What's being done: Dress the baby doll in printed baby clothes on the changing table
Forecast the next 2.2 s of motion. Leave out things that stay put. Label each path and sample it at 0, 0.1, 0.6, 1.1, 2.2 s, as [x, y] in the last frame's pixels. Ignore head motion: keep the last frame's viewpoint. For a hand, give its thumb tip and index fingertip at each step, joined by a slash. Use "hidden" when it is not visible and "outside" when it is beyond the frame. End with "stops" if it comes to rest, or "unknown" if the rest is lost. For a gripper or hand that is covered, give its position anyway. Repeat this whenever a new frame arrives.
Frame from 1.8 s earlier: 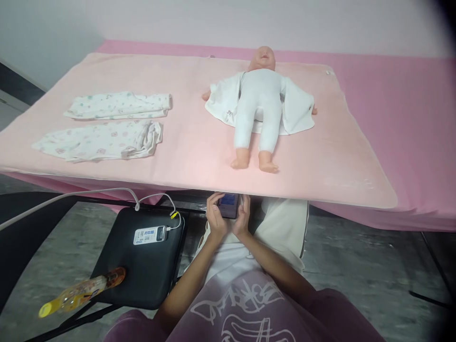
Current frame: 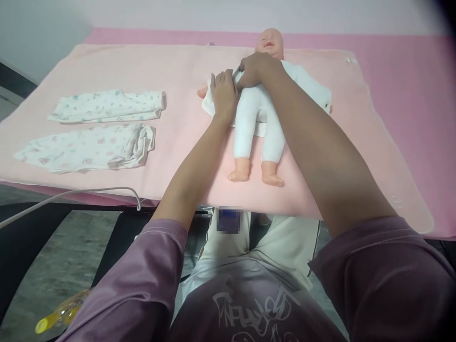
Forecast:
baby doll with white cloth body: [264, 93] [263, 94] [278, 89] [274, 90] [272, 102]
small white printed baby shirt: [232, 101] [231, 101] [246, 105] [243, 103] [289, 112]
left hand: [224, 70]/[233, 76] [226, 69]/[234, 76] [229, 74]/[232, 81] [219, 58]/[211, 42] [307, 89]/[292, 70]
right hand: [241, 80]/[248, 72] [242, 77]/[246, 73] [270, 52]/[275, 55] [258, 60]/[262, 53] [304, 92]/[301, 83]

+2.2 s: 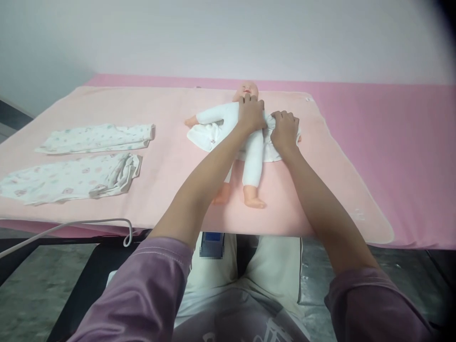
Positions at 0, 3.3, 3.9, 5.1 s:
baby doll with white cloth body: [247, 133] [426, 149] stops
small white printed baby shirt: [266, 139] [239, 133] [241, 136] [247, 137]
left hand: [276, 122]/[263, 108] [296, 146]/[297, 141] [199, 134]/[192, 135] unknown
right hand: [274, 124]/[271, 117] [368, 135]/[367, 132] [285, 146]/[295, 148] [289, 118]/[299, 118]

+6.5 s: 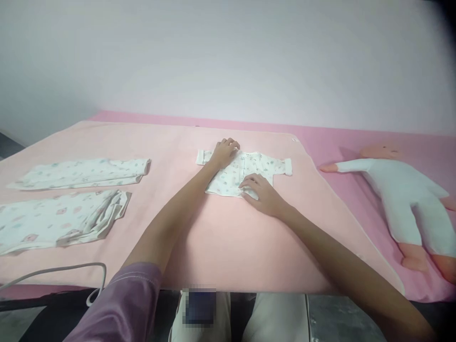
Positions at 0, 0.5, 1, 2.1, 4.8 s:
small white printed baby shirt: [242, 172] [243, 174] [243, 174] [237, 173] [108, 171]
left hand: [235, 150]/[239, 149] [228, 180]/[234, 167] [208, 158]/[199, 156] [235, 149]/[229, 150] unknown
right hand: [243, 192]/[241, 190] [258, 184]/[259, 185] [282, 166]/[288, 162] [251, 152]/[255, 154] [211, 323]/[226, 297]

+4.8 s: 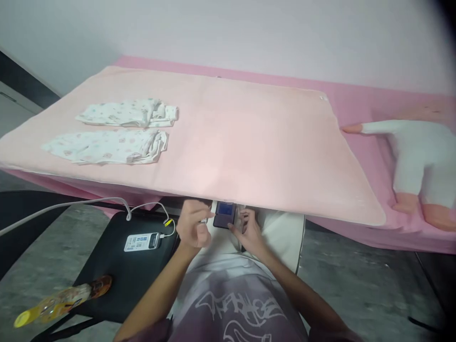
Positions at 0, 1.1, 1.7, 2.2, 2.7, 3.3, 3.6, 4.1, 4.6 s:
dark smartphone: [224, 215] [247, 218] stops
right hand: [230, 224]/[240, 214] [249, 225]/[249, 204] [255, 216]/[253, 204] [252, 220]/[251, 203] [252, 216]/[251, 203] [251, 223]/[251, 202] stops

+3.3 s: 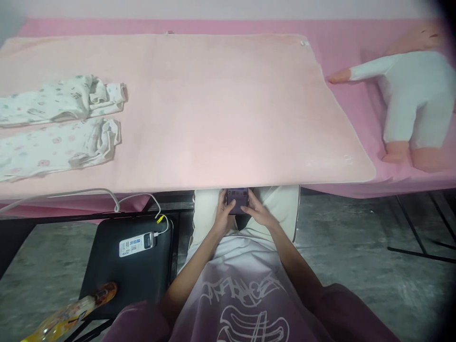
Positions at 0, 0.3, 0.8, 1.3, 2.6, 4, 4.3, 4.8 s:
left hand: [233, 199]/[229, 188] [224, 197]/[227, 188] [231, 197]/[229, 188] [225, 197]/[227, 188] [225, 197]/[228, 187] [228, 198]/[229, 187] [227, 198]/[228, 187] [233, 202]/[227, 187]

